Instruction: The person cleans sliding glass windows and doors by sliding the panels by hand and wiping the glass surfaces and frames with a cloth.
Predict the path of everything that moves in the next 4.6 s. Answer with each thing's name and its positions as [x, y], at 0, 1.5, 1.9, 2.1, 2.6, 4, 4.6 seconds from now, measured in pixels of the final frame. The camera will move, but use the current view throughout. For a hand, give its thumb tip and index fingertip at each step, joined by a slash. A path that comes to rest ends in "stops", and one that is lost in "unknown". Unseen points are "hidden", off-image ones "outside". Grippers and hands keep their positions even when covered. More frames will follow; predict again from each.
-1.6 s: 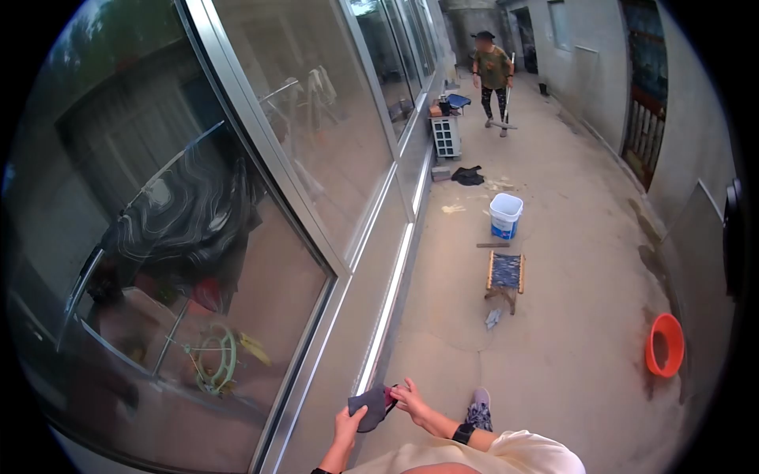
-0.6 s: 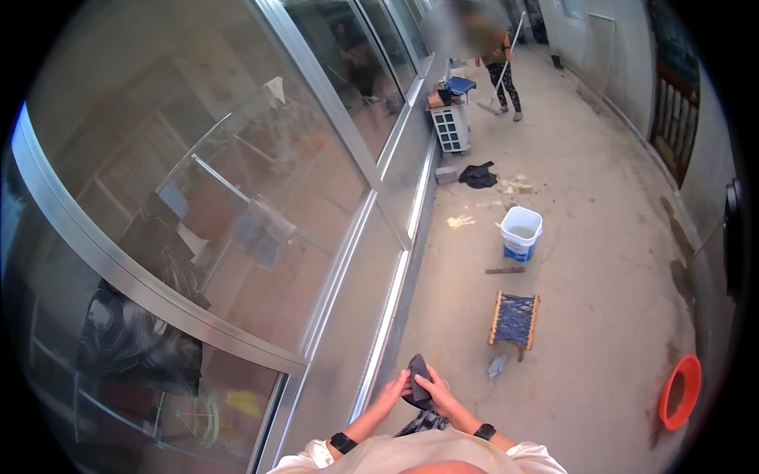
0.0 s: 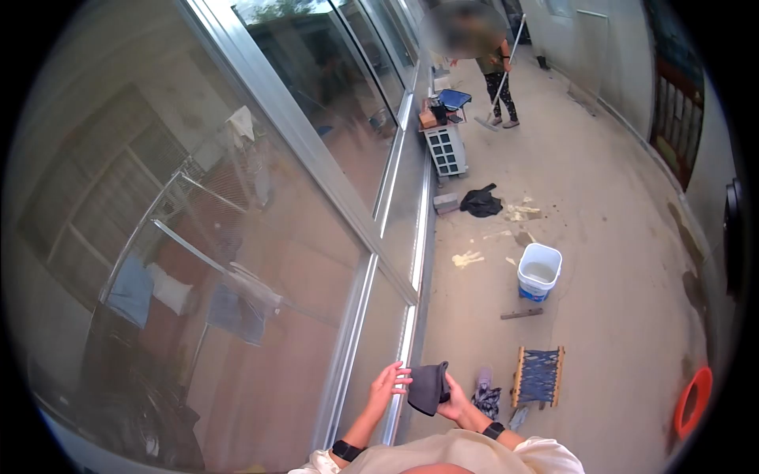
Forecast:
dark gray and pink cleaning cloth: [428, 387] [463, 170] [456, 133] [445, 130] [419, 112] [360, 39] [369, 24]
left hand: [391, 367]/[401, 362] [410, 132]/[412, 136] [408, 116]/[407, 119] [401, 107]/[398, 109] [385, 76]/[378, 70] [373, 70]/[369, 63] [372, 73]/[368, 67]
right hand: [445, 370]/[425, 372] [471, 164]/[461, 165] [462, 128]/[455, 130] [451, 125]/[444, 128] [421, 107]/[417, 111] [366, 47]/[363, 40] [364, 22]/[365, 20]

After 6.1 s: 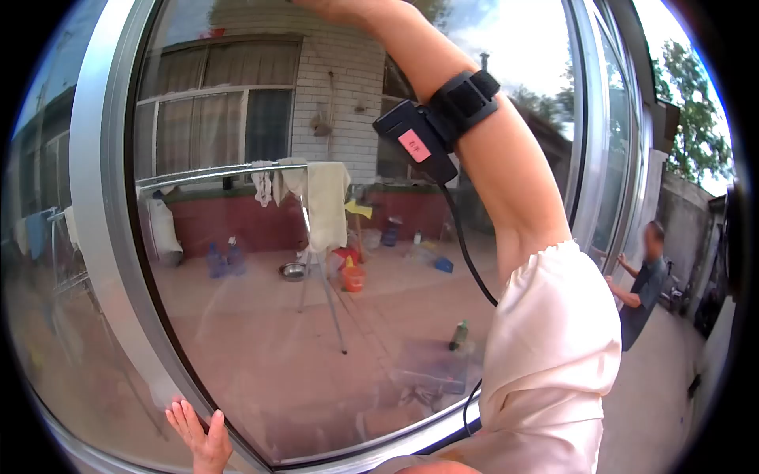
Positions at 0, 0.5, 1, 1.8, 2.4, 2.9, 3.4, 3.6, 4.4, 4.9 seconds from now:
dark gray and pink cleaning cloth: hidden hidden hidden [404, 207] [570, 179] [500, 341] [486, 316] [523, 294] [405, 415] [509, 357]

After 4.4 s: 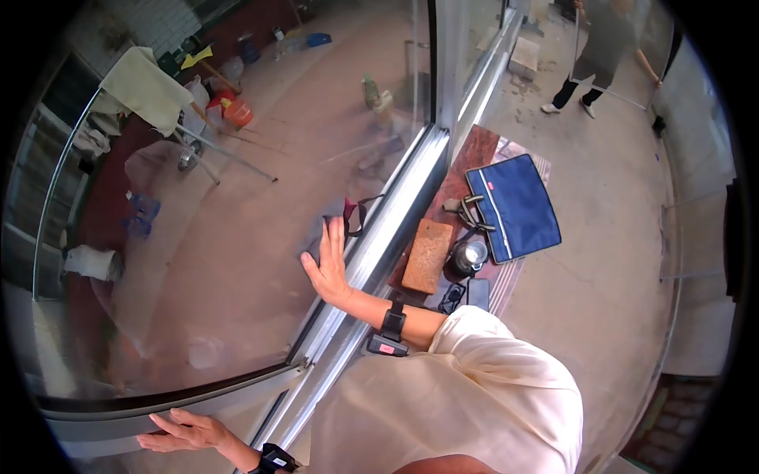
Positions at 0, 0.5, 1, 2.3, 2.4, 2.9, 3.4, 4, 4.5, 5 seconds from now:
dark gray and pink cleaning cloth: [333, 232] [427, 90] [335, 222] [150, 370] [137, 382] [299, 318] [393, 120] [394, 180] [403, 171] [305, 349]
right hand: [308, 246]/[330, 211] [420, 82]/[432, 84] [318, 221]/[346, 196] unknown

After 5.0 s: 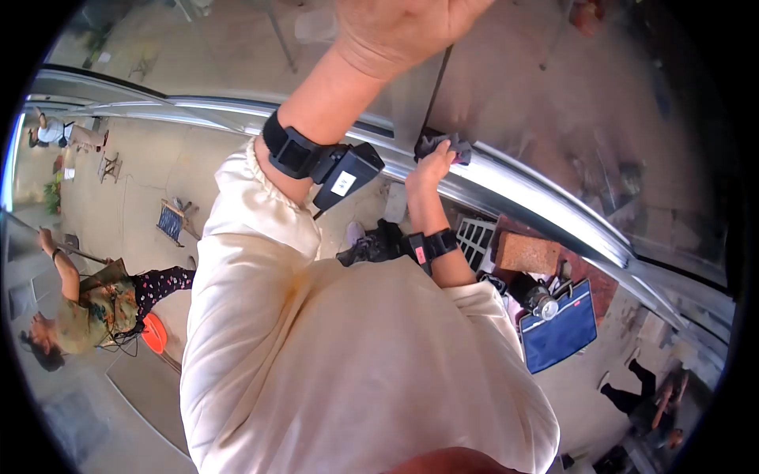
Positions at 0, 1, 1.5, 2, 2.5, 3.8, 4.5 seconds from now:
dark gray and pink cleaning cloth: [444, 148] [302, 220] hidden [234, 114] hidden hidden hidden
right hand: [439, 139]/[439, 138] [339, 212]/[344, 180] unknown

